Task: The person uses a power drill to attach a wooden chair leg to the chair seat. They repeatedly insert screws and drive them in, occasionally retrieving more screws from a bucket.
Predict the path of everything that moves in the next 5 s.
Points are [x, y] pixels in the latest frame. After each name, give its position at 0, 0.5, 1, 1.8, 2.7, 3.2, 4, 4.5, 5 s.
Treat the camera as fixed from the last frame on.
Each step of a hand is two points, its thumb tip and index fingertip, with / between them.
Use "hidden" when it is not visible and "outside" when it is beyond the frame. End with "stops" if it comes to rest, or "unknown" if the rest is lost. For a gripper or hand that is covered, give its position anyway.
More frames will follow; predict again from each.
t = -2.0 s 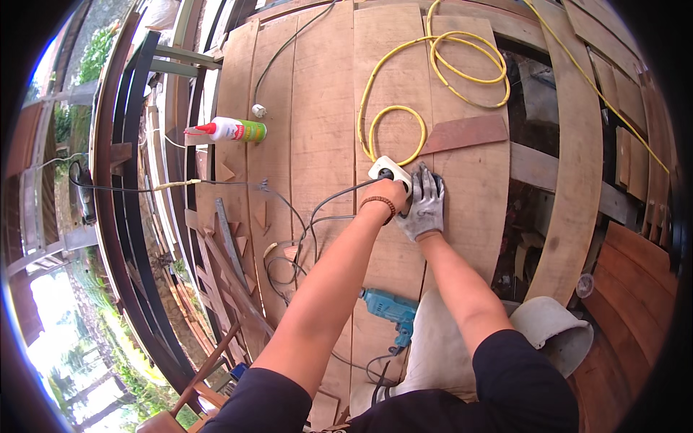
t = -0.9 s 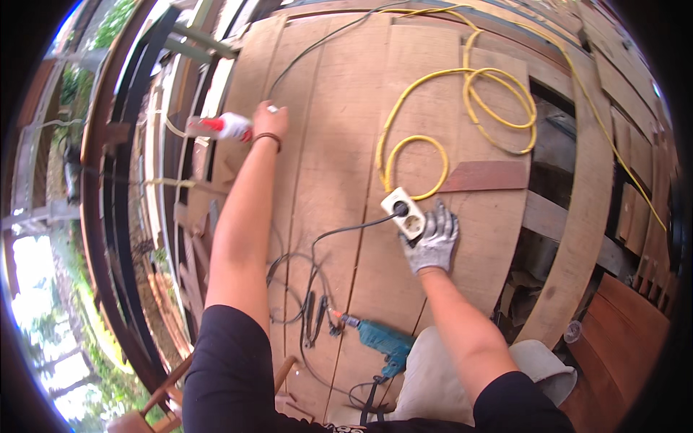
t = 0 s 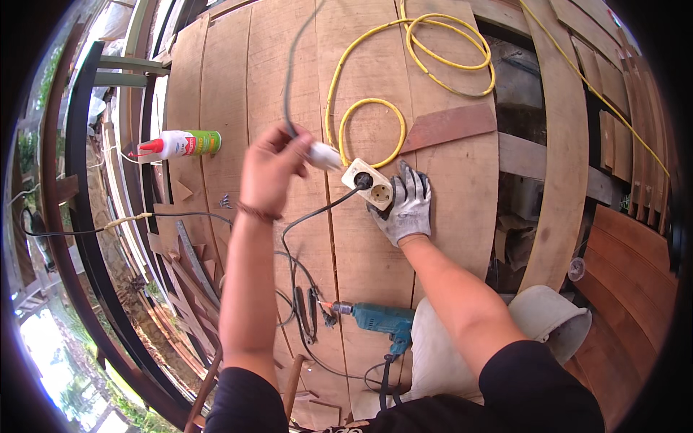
white plug with grey cord: [323, 156] [376, 198] [375, 197] hidden [384, 203] stops
teal power drill: [382, 319] [382, 319] [382, 319] [382, 319] [382, 319] [382, 319] [378, 320] [366, 423] outside
left hand: [308, 137]/[308, 134] [374, 211]/[364, 198] [365, 207]/[354, 185] [375, 204]/[383, 189] [410, 269]/[397, 236] outside outside outside outside
right hand: [372, 206]/[396, 175] [372, 206]/[390, 175] [369, 209]/[386, 176] [370, 205]/[386, 176] [389, 193]/[406, 168] [388, 161]/[417, 138] [411, 259]/[418, 243] [388, 348]/[386, 331] outside

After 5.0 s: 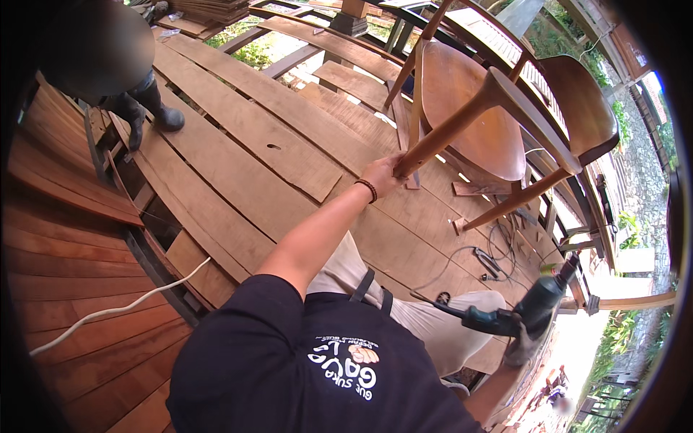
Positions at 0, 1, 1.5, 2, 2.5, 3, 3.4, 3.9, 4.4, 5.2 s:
teal power drill: [538, 303] [373, 221] [377, 223] [377, 222] [379, 214] [391, 209] [401, 191] [404, 206] [407, 182] [402, 211]
left hand: [405, 178]/[406, 154] [416, 206]/[420, 221] [423, 206]/[426, 221] [421, 204]/[426, 221] [415, 118]/[432, 133] [415, 114]/[430, 135] [414, 120]/[428, 142] stops
right hand: [517, 322]/[544, 301] [383, 295]/[421, 268] [382, 290]/[426, 266] [379, 289]/[424, 266] [383, 286]/[424, 261] [379, 284]/[418, 266] [383, 282]/[423, 265] [397, 288]/[416, 275] [401, 275]/[405, 269] [408, 288]/[397, 281]

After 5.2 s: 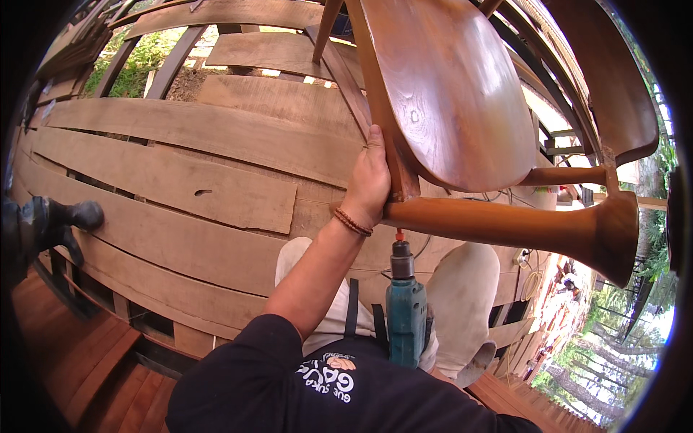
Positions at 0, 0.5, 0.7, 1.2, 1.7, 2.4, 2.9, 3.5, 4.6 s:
teal power drill: [406, 318] [406, 320] [405, 321] [405, 322] [400, 318] [398, 318] [407, 315] [405, 306] [389, 304]
left hand: [371, 126]/[405, 146] [369, 125]/[404, 145] [371, 128]/[401, 143] [370, 125]/[401, 139] [368, 125]/[395, 140] [366, 117]/[389, 127] [354, 112]/[381, 120] [354, 95]/[392, 109] [366, 107]/[394, 105]
right hand: [420, 317]/[405, 307] [426, 321]/[405, 304] [411, 319]/[409, 301] [427, 321]/[409, 306] [417, 315]/[408, 300] [387, 341]/[430, 320] [394, 343]/[433, 316] [392, 338]/[431, 307] [377, 333]/[396, 308]

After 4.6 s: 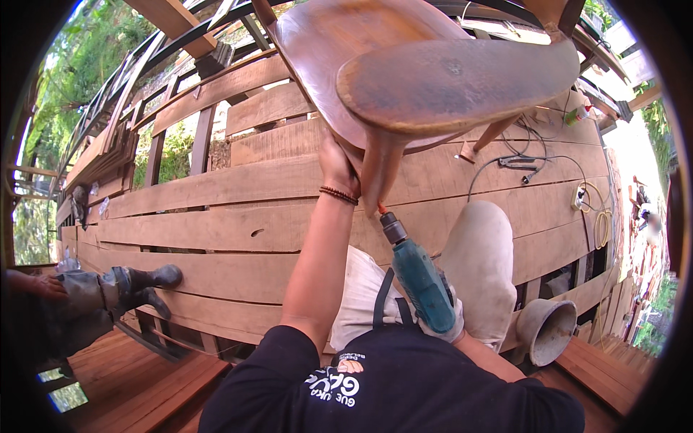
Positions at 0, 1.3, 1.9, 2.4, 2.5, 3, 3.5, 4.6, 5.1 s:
teal power drill: [421, 281] [425, 292] [430, 293] [418, 280] [416, 280] [425, 287] [436, 309] [573, 172] [552, 182]
left hand: [322, 123]/[348, 109] [329, 134]/[356, 127] [324, 131]/[352, 123] [327, 127]/[347, 116] [326, 124]/[347, 112] [356, 218]/[380, 226] [438, 260]/[431, 264] [257, 203]/[248, 186] [202, 122]/[203, 97]
right hand: [419, 314]/[426, 284] [412, 324]/[429, 284] [415, 322]/[436, 280] [410, 314]/[436, 274] [409, 314]/[436, 275] [418, 324]/[449, 291] [434, 348]/[446, 289] [557, 174]/[580, 154] [538, 192]/[568, 165]

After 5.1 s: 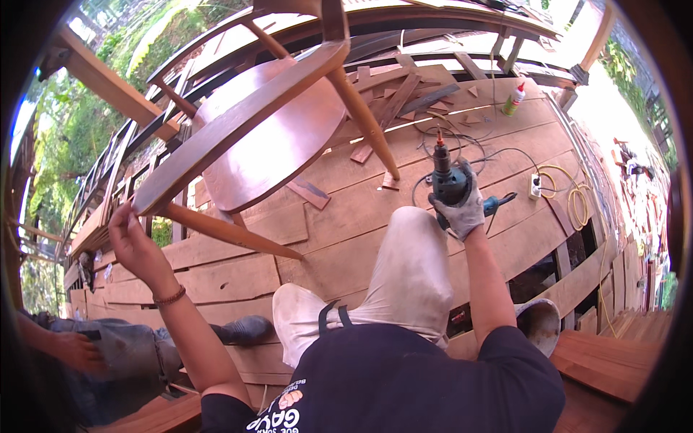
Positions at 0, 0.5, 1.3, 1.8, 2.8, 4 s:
teal power drill: [449, 184] [439, 189] [346, 245] [301, 285] [287, 296] [318, 294]
left hand: [129, 214]/[128, 203] [135, 175]/[155, 166] [234, 262]/[235, 245] [273, 265]/[290, 263] [256, 250]/[273, 255] [264, 222]/[281, 219]
right hand: [434, 200]/[466, 159] [429, 206]/[449, 167] [344, 276]/[344, 203] [300, 306]/[305, 261] [282, 304]/[287, 274] [336, 335]/[333, 302]

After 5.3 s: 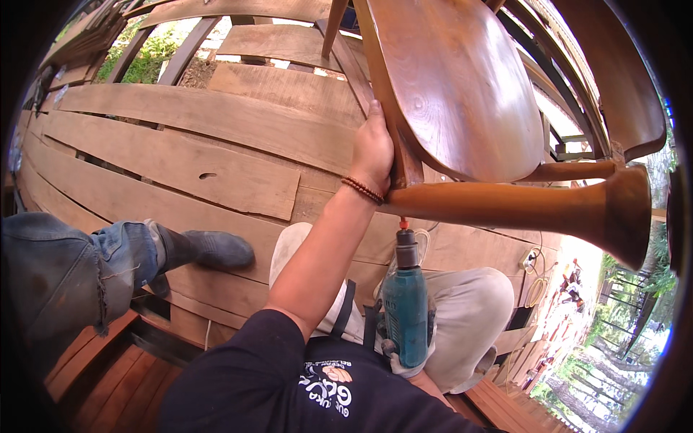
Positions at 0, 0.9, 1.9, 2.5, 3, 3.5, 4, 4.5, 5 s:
teal power drill: [406, 312] [409, 314] [405, 312] [405, 311] [402, 313] [405, 302] [406, 304] [412, 292] [407, 299]
left hand: [371, 101]/[399, 111] [373, 108]/[400, 112] [370, 99]/[399, 104] [370, 99]/[398, 104] [367, 92]/[395, 98] [363, 94]/[387, 106] [362, 93]/[386, 105] [369, 81]/[404, 86] [363, 85]/[387, 102]
right hand: [385, 338]/[424, 301] [384, 329]/[418, 291] [381, 327]/[411, 292] [378, 328]/[404, 295] [379, 342]/[425, 319] [383, 332]/[429, 310] [384, 334]/[432, 311] [388, 329]/[434, 303] [387, 329]/[437, 304]

